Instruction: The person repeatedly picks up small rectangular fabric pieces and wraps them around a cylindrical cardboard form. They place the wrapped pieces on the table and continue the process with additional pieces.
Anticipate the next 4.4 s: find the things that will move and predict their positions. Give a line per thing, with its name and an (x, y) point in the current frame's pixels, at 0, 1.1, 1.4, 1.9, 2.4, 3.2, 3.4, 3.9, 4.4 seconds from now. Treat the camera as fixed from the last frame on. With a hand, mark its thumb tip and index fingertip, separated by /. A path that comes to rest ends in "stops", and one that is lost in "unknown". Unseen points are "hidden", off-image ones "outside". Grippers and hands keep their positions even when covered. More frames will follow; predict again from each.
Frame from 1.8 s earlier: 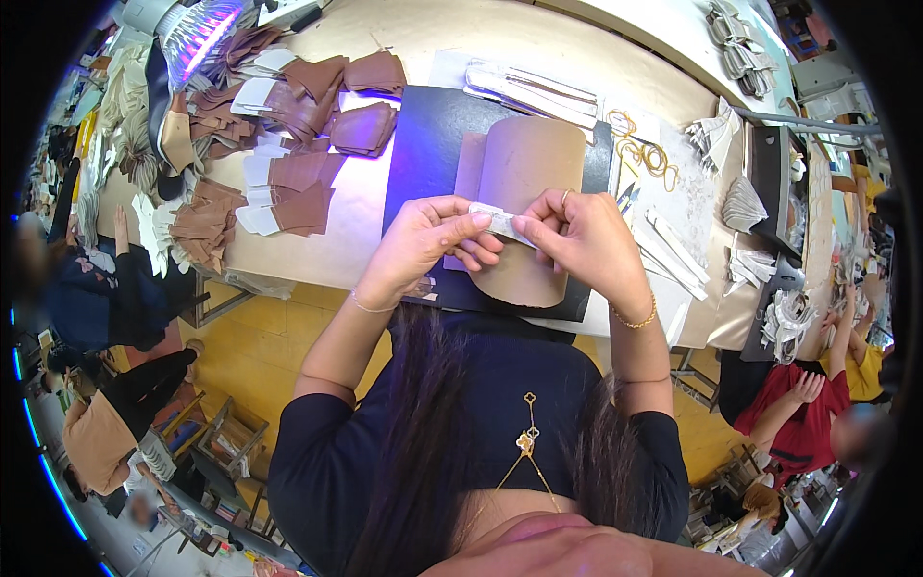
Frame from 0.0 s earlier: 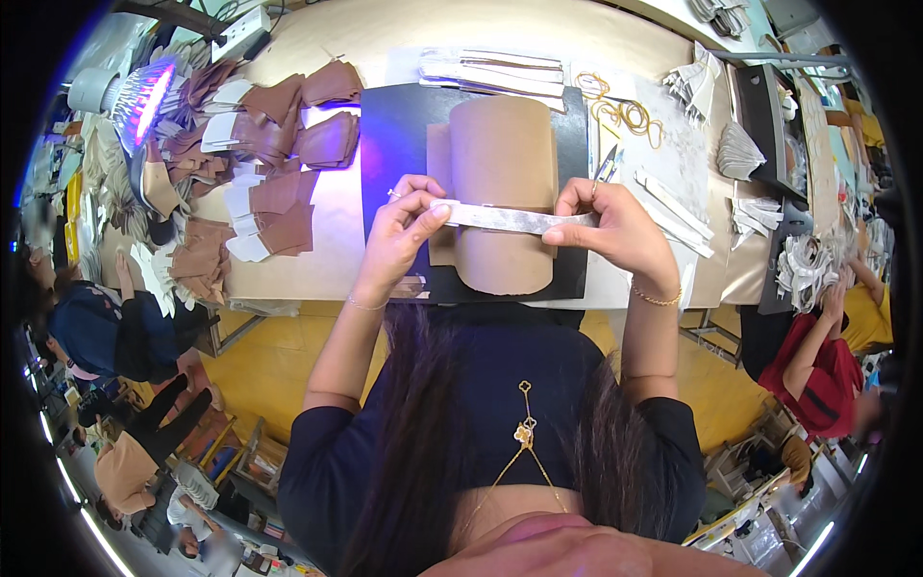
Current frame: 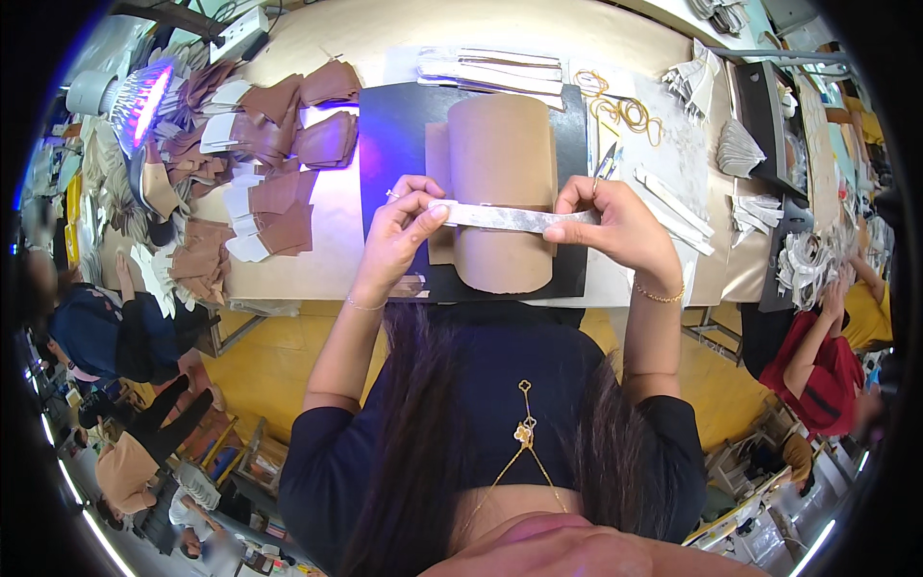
white fabric strip: (502, 218) (490, 213) (482, 214) (491, 207) (492, 203) (480, 201) (485, 202) (530, 40) (499, 52)
brown leather strap: (502, 231) (503, 201) (495, 202) (500, 196) (497, 195) (491, 192) (494, 195) hidden hidden
left hand: (447, 210)/(445, 221) (441, 203)/(442, 209) (439, 202)/(439, 212) (431, 199)/(441, 198) (439, 205)/(444, 209) (436, 202)/(441, 211) (437, 200)/(440, 207) (457, 29)/(452, 45) (300, 74)/(294, 79)
right hand: (542, 228)/(563, 225) (559, 202)/(554, 207) (548, 199)/(556, 202) (579, 176)/(581, 178) (484, 287)/(477, 212) (504, 248)/(551, 177) (513, 257)/(568, 176) (662, 205)/(679, 184) (677, 191)/(680, 180)

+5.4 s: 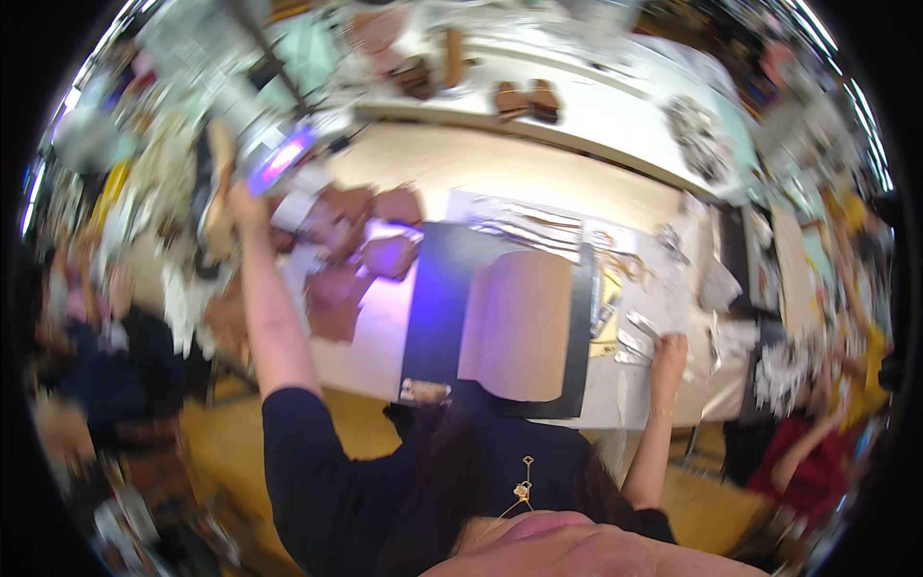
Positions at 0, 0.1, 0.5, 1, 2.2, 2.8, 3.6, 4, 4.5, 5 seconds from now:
white fabric strip: (645, 327) (647, 327) (661, 329) (660, 331) (705, 382) (745, 360) (517, 346) (512, 343) (515, 344) (524, 346)
brown leather strap: hidden hidden hidden hidden (218, 241) (569, 355) (520, 360) (515, 355) (516, 354) (527, 354)
left hand: (254, 183)/(252, 183) (254, 184)/(247, 182) (242, 186)/(237, 182) (252, 182)/(250, 185) (179, 229)/(190, 210) (530, 341)/(531, 323) (468, 310)/(494, 340) (469, 309)/(495, 339) (494, 334)/(502, 343) (494, 337)/(499, 344)
right hand: (662, 343)/(663, 342) (660, 344)/(662, 343) (666, 339)/(667, 340) (665, 342)/(665, 340) (731, 382)/(728, 387) (748, 364)/(748, 357) (532, 340)/(539, 349) (527, 336)/(538, 343) (529, 341)/(538, 343) (541, 344)/(554, 346)

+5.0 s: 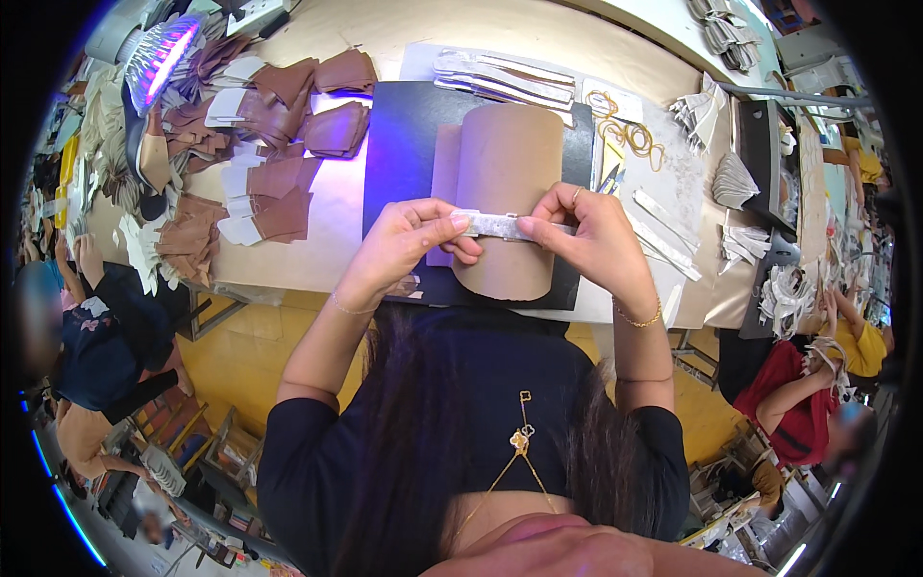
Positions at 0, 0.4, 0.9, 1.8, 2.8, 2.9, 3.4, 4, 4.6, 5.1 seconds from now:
white fabric strip: (503, 226) (503, 229) (496, 231) (490, 229) (494, 213) (490, 212) (522, 186) (455, 67) (509, 66) (509, 66)
brown leather strap: (508, 238) (506, 240) (501, 242) (493, 239) (501, 204) (497, 202) (548, 180) hidden hidden hidden
white fabric strip: hidden hidden hidden hidden hidden hidden hidden hidden (653, 203) (672, 205)
left hand: (463, 216)/(471, 224) (467, 225)/(461, 228) (445, 225)/(442, 229) (438, 225)/(435, 228) (439, 215)/(439, 219) (440, 214)/(438, 219) (481, 180)/(473, 174) (418, 81)/(394, 62) (160, 232)/(157, 238) (157, 229)/(153, 238)
right hand: (525, 226)/(542, 228) (528, 229)/(557, 233) (556, 225)/(567, 233) (547, 222)/(543, 228) (498, 266)/(560, 199) (501, 263)/(552, 202) (565, 262)/(607, 209) (654, 213)/(657, 198) (666, 212)/(665, 208) (677, 212)/(677, 208)

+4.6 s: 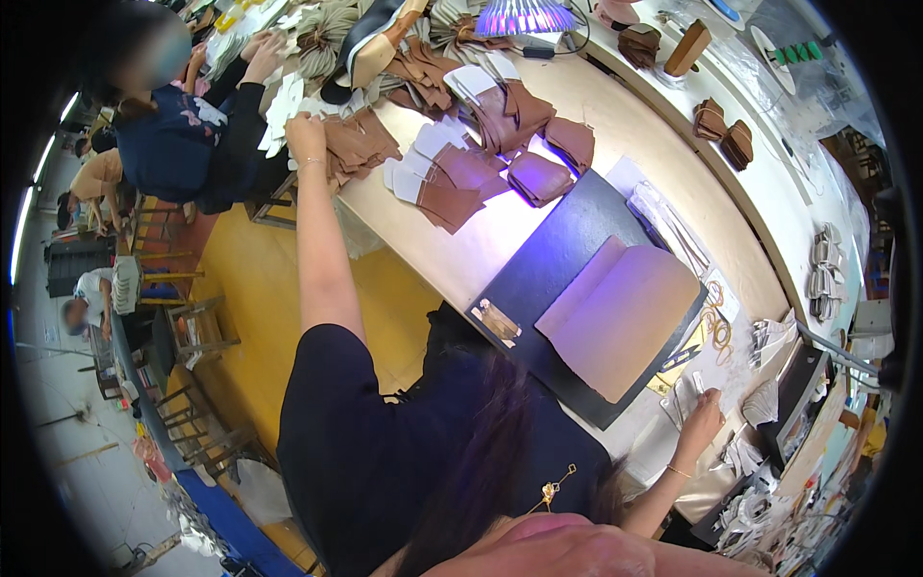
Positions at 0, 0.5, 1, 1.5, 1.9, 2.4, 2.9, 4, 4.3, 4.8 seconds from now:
white fabric strip: (699, 387) (712, 395) (721, 393) (752, 449) (680, 361) (620, 338) (616, 336) (620, 339) (620, 339) (614, 332)
brown leather strap: hidden hidden (349, 126) (644, 337) (618, 332) (614, 349) (613, 349) (617, 350) (614, 348) (608, 340)
left hand: (319, 116)/(311, 117) (316, 111)/(306, 114) (345, 116)/(350, 112) (620, 304)/(628, 299) (597, 305)/(597, 306) (612, 282)/(605, 319) (613, 309)/(604, 323) (602, 315)/(597, 319) (599, 310)/(593, 313) (581, 294)/(575, 296)
right hand: (704, 398)/(706, 395) (712, 403)/(714, 400) (719, 405)/(724, 395) (755, 448)/(760, 451) (687, 369)/(686, 364) (632, 341)/(635, 350) (631, 339)/(635, 349) (638, 348)/(643, 349) (632, 352)/(643, 359) (653, 357)/(646, 363)

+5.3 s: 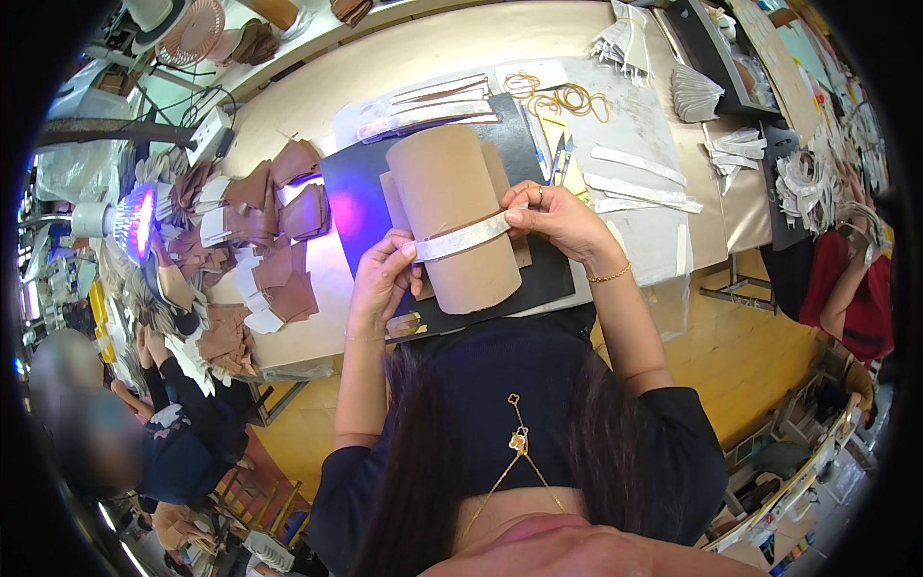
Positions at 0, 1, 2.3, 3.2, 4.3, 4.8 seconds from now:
white fabric strip: (461, 238) (463, 232) (453, 226) (407, 107) (428, 116) (428, 116)
brown leather strap: (459, 226) (490, 209) (452, 217) hidden hidden hidden
left hand: (410, 245)/(413, 251) (406, 250)/(410, 253) (406, 240)/(409, 242) (362, 119)/(354, 116) (169, 234)/(172, 239) (131, 309)/(126, 301)
right hand: (507, 214)/(506, 213) (440, 328)/(412, 253) (478, 270)/(512, 186) (642, 162)/(644, 139) (646, 164)/(646, 152) (648, 156)/(650, 151)

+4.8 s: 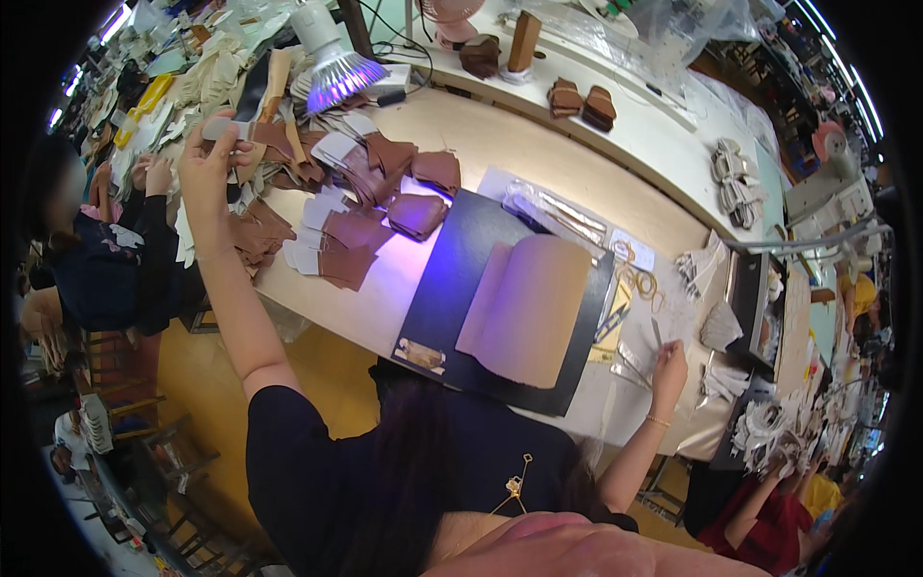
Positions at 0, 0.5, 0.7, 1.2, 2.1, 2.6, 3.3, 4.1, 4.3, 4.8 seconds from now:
white fabric strip: (658, 335) (698, 345) (654, 348) (526, 324) (531, 327) (530, 328) (522, 330) (496, 315) (556, 326) (519, 323)
brown leather strap: (257, 133) (574, 336) (539, 327) (524, 338) (532, 337) (530, 339) (519, 339) (556, 324) (565, 320) (515, 331)
left hand: (236, 125)/(234, 114) (539, 314)/(537, 306) (512, 309)/(510, 313) (491, 279)/(508, 317) (502, 312)/(503, 323) (497, 314)/(497, 325) (482, 314)/(481, 322) (475, 307)/(476, 314) (480, 313)/(479, 320) (486, 316)/(479, 324)
right hand: (664, 352)/(667, 349) (696, 356)/(695, 346) (663, 358)/(659, 351) (543, 325)/(549, 329) (555, 333)/(563, 332) (551, 331)/(568, 341) (561, 333)/(562, 343) (518, 373)/(553, 315) (479, 378)/(507, 316) (491, 383)/(564, 319)

